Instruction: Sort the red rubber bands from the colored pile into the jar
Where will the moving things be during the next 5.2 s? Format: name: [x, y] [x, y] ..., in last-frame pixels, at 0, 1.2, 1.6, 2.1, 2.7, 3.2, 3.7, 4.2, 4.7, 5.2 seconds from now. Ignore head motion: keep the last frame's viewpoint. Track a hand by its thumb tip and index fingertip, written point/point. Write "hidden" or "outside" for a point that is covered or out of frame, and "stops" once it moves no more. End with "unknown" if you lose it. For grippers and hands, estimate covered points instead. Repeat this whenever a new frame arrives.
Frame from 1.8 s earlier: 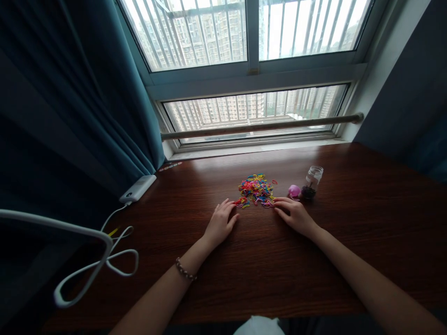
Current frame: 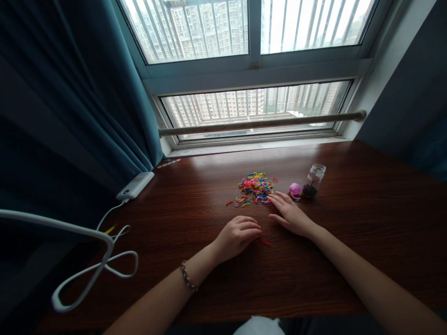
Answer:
red rubber band: [229, 203] [229, 207] [231, 207] [258, 234] stops
red rubber band: hidden hidden [278, 206] [273, 207] [266, 253] stops
red rubber band: hidden hidden hidden hidden hidden [241, 195] [240, 195] [240, 193] [261, 225] [261, 227]
left hand: [256, 237]/[263, 235] [232, 209]/[233, 209] [233, 208]/[236, 210] [253, 235]/[256, 235] [241, 200]/[242, 196] [243, 198]/[244, 198] [241, 196]/[241, 195] [240, 194]/[242, 192] [262, 214]/[265, 209] [250, 201]/[251, 201]
right hand: [270, 216]/[266, 198] [277, 206]/[276, 205] [280, 205]/[275, 205] [275, 209]/[272, 208] [259, 216]/[251, 216] [260, 207]/[252, 205] [265, 202]/[256, 199] [262, 208]/[259, 223] [273, 195]/[267, 189] [272, 196]/[265, 193]

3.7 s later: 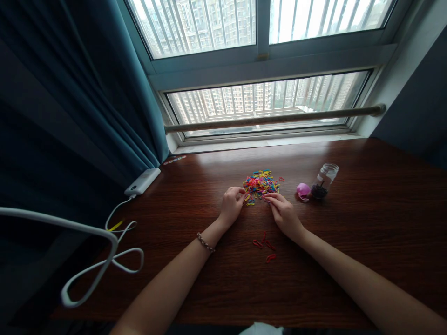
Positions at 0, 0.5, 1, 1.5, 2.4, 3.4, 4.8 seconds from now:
red rubber band: [245, 194] [245, 192] [266, 226] stops
red rubber band: hidden hidden hidden hidden hidden [238, 189] [260, 228]
left hand: [245, 195]/[246, 195] [245, 194]/[247, 191] [268, 215]/[271, 210] [255, 201]/[257, 201] [253, 202]/[254, 198] [241, 189]/[241, 186] [245, 195]/[248, 188]
right hand: [271, 203]/[261, 199] [268, 210]/[264, 224] [280, 195]/[273, 188] [279, 196]/[271, 192] [281, 196]/[275, 194] [262, 223]/[257, 224] [278, 181]/[274, 185]

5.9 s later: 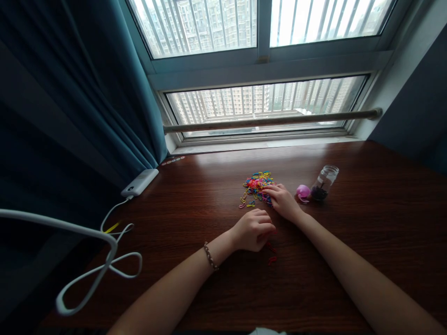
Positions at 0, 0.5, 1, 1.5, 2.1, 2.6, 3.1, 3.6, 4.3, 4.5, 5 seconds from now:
red rubber band: hidden hidden hidden [241, 195] [241, 194] [261, 213] [267, 224] stops
left hand: [273, 235]/[277, 237] [249, 198]/[251, 197] [248, 198]/[251, 194] [241, 195]/[242, 196] [242, 195]/[241, 196] [262, 214]/[260, 214] [270, 225]/[263, 222] [242, 195]/[245, 180] [237, 193]/[238, 184] stops
right hand: [270, 196]/[260, 192] [276, 191]/[265, 186] [280, 188]/[273, 186] [274, 186]/[274, 186] [269, 190]/[269, 207] [277, 182]/[271, 184] [263, 201]/[255, 195] [269, 190]/[263, 186] [274, 188]/[269, 189] [276, 185]/[270, 187] [269, 200]/[266, 208]

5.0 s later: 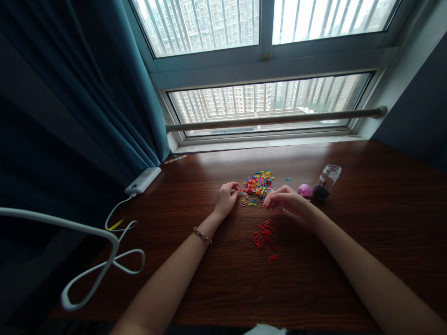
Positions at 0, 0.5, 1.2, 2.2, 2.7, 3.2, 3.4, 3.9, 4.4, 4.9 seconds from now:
red rubber band: [237, 189] [235, 189] [258, 203] hidden hidden hidden hidden hidden hidden hidden
left hand: [237, 191]/[240, 186] [236, 190]/[238, 186] [260, 207]/[263, 203] [258, 203]/[260, 194] [258, 205]/[261, 194] [250, 193]/[248, 192] [245, 190]/[243, 191] [257, 202]/[257, 199] [255, 201]/[257, 200] [248, 197]/[254, 196]
right hand: [271, 199]/[268, 207] [270, 192]/[264, 197] [278, 185]/[273, 186] [276, 185]/[275, 186] [274, 186]/[274, 188] [275, 186]/[274, 187] [274, 186]/[274, 187] [264, 216]/[262, 219] [261, 206]/[261, 205] [265, 213]/[264, 214]

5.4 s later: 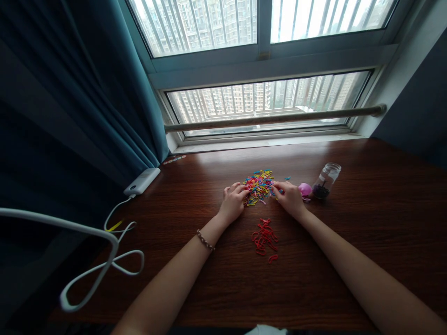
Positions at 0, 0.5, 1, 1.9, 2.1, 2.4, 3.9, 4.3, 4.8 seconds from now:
left hand: [243, 198]/[251, 192] [240, 191]/[242, 191] [238, 189]/[237, 184] [238, 189]/[240, 188] [238, 189]/[239, 189] [238, 188]/[237, 189] [235, 190]/[235, 193] [241, 189]/[242, 194] [256, 204]/[254, 211]
right hand: [273, 187]/[270, 188] [272, 191]/[268, 190] [271, 191]/[267, 190] [274, 190]/[266, 186] [275, 185]/[270, 183] [276, 183]/[276, 183] [261, 203]/[260, 207] [265, 199]/[260, 199] [269, 199]/[262, 201]

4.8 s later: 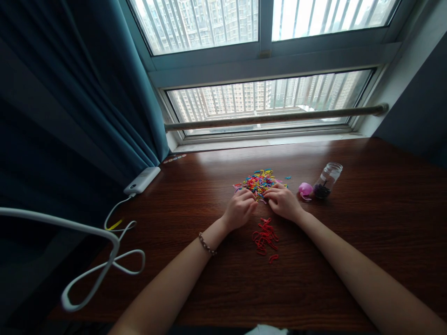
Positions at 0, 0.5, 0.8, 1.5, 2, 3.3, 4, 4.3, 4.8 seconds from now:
red rubber band: hidden hidden hidden hidden hidden [241, 191] [239, 188] [238, 188] [267, 218]
left hand: [257, 204]/[255, 211] [238, 189]/[242, 186] [237, 189]/[242, 184] [275, 226]/[281, 218] [244, 193]/[247, 193] [244, 191]/[242, 193] [239, 189]/[243, 187] [239, 188]/[241, 185] [268, 218]/[271, 219]
right hand: [270, 199]/[263, 200] [273, 192]/[265, 190] [275, 189]/[268, 186] [273, 188]/[269, 186] [266, 196]/[265, 195] [274, 190]/[268, 189] [275, 188]/[269, 184] [276, 187]/[268, 183] [275, 186]/[272, 178]

